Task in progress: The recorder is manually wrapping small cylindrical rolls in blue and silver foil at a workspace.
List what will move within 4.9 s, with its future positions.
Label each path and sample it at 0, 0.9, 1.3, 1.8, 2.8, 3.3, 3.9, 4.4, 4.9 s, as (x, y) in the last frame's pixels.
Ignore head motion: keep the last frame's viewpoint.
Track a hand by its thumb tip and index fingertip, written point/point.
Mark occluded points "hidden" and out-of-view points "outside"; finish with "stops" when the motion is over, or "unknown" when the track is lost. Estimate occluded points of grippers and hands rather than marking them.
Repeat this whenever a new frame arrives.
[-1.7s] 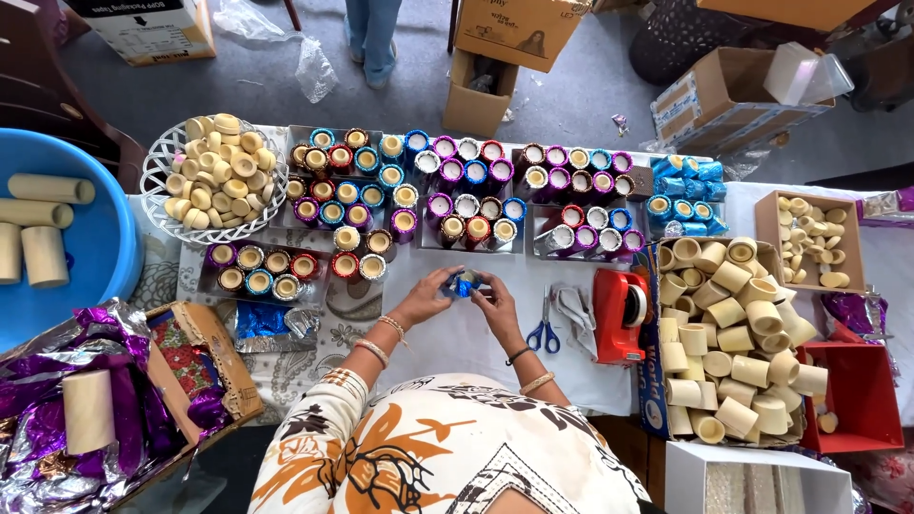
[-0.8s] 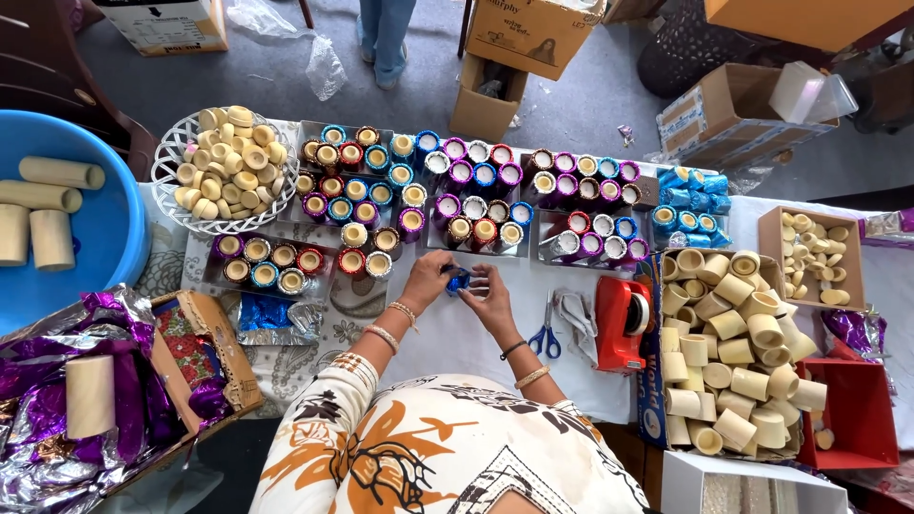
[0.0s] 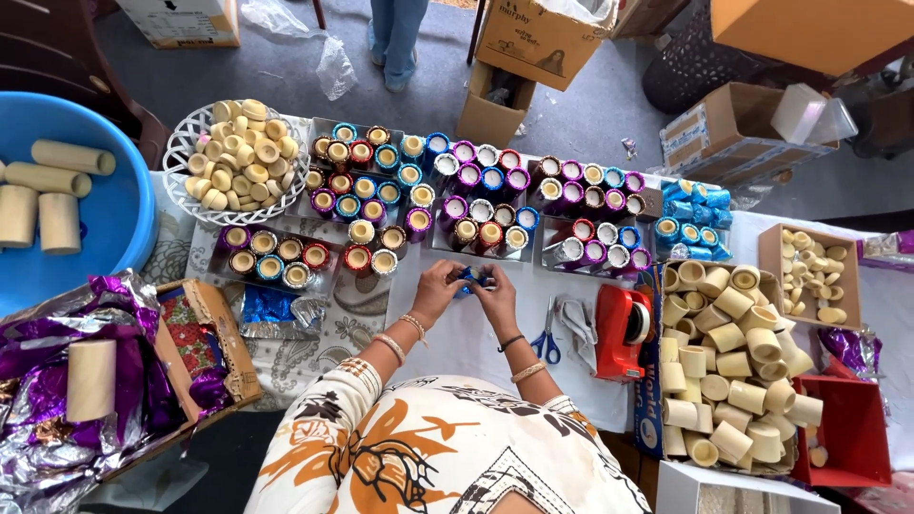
right hand: (469, 281)/(480, 270) (476, 280)/(483, 267) (485, 282)/(487, 267) (474, 279)/(469, 257) (475, 276)/(474, 262) (477, 280)/(471, 266) (473, 281)/(471, 276) (476, 304)/(465, 281) (487, 296)/(476, 273)

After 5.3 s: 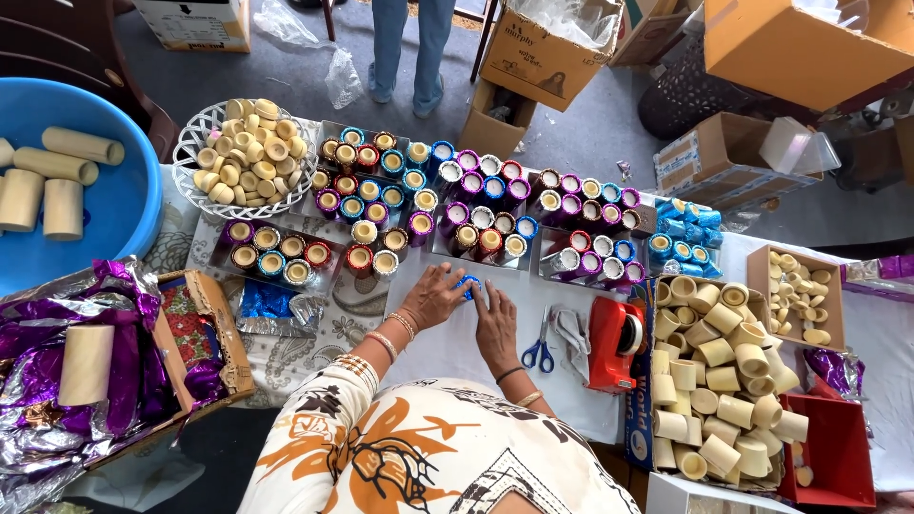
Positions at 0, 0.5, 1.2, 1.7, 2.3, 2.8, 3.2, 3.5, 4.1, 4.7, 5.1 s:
left hand: (463, 299)/(468, 283) (462, 306)/(468, 282) (460, 313)/(467, 286) (452, 302)/(469, 284) (450, 303)/(470, 285) (450, 304)/(471, 285) (451, 303)/(471, 284) (449, 306)/(471, 287) (450, 314)/(466, 292) (452, 310)/(467, 295) (457, 305)/(465, 295)
right hand: (486, 313)/(476, 283) (487, 311)/(474, 284) (548, 316)/(554, 294) (621, 369)/(628, 364) (634, 363)/(635, 364) (624, 382)/(628, 384) (602, 385)/(604, 383) (528, 342)/(527, 341) (468, 282)/(470, 284) (467, 284)/(471, 284) (467, 286)/(490, 276)

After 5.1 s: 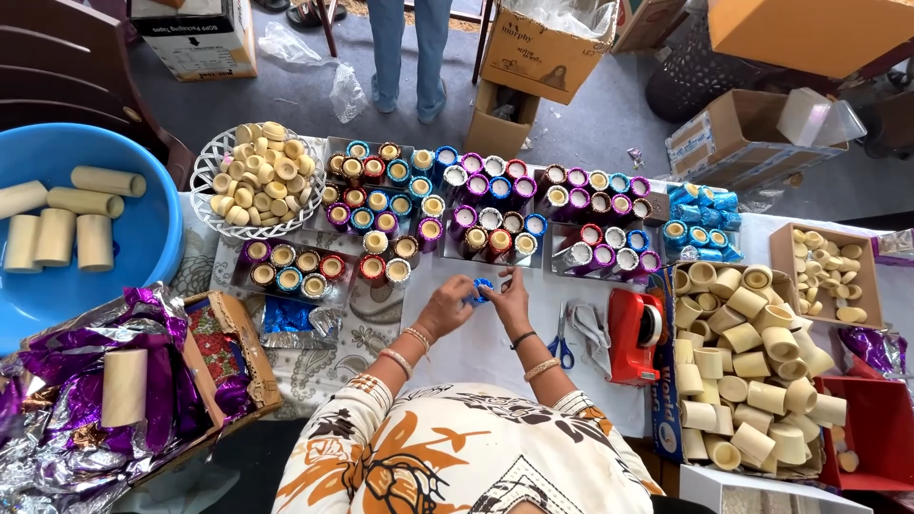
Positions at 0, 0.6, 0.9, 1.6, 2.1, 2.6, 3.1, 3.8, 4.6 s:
blue foil-wrapped roll: (480, 291) (478, 289) (480, 288) (490, 278) (494, 287) stops
left hand: (470, 307)/(477, 297) (479, 283)/(480, 275) (478, 281)/(480, 273) (481, 284)/(473, 262) (488, 301)/(491, 272) (491, 296)/(493, 269) (492, 301)/(497, 282) (492, 287)/(492, 281) (488, 296)/(484, 288)
right hand: (480, 287)/(502, 275) (488, 286)/(488, 279) (487, 285)/(488, 277) (528, 297)/(515, 293) (487, 303)/(503, 270) (515, 304)/(504, 279) (508, 294)/(504, 285) (503, 291)/(503, 280) (501, 296)/(503, 268)

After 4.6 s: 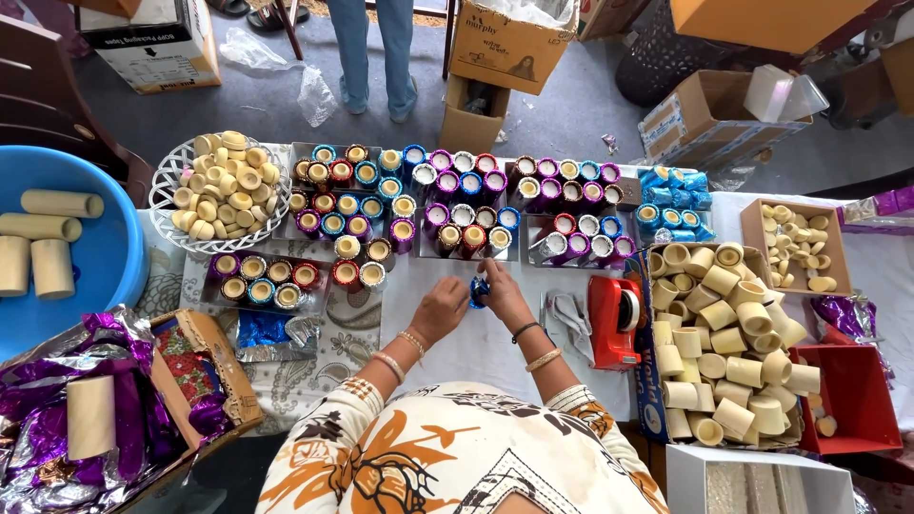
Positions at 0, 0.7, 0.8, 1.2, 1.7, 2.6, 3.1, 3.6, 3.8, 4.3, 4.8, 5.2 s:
left hand: (466, 299)/(462, 291) (463, 308)/(470, 302) (463, 308)/(472, 301) (459, 304)/(470, 299) (461, 305)/(470, 301) (459, 306)/(468, 302) (461, 300)/(469, 289) (470, 295)/(474, 294) (471, 295)/(472, 294) (469, 298)/(468, 295) (464, 282)/(467, 283) (471, 278)/(470, 280)
right hand: (481, 298)/(481, 269) (476, 290)/(479, 278) (487, 286)/(485, 275) (480, 296)/(485, 294) (478, 302)/(474, 290) (477, 310)/(479, 294) (478, 310)/(476, 299) (478, 307)/(478, 298) (479, 306)/(478, 298) (493, 291)/(490, 280) (480, 283)/(481, 279) (481, 281)/(483, 278)

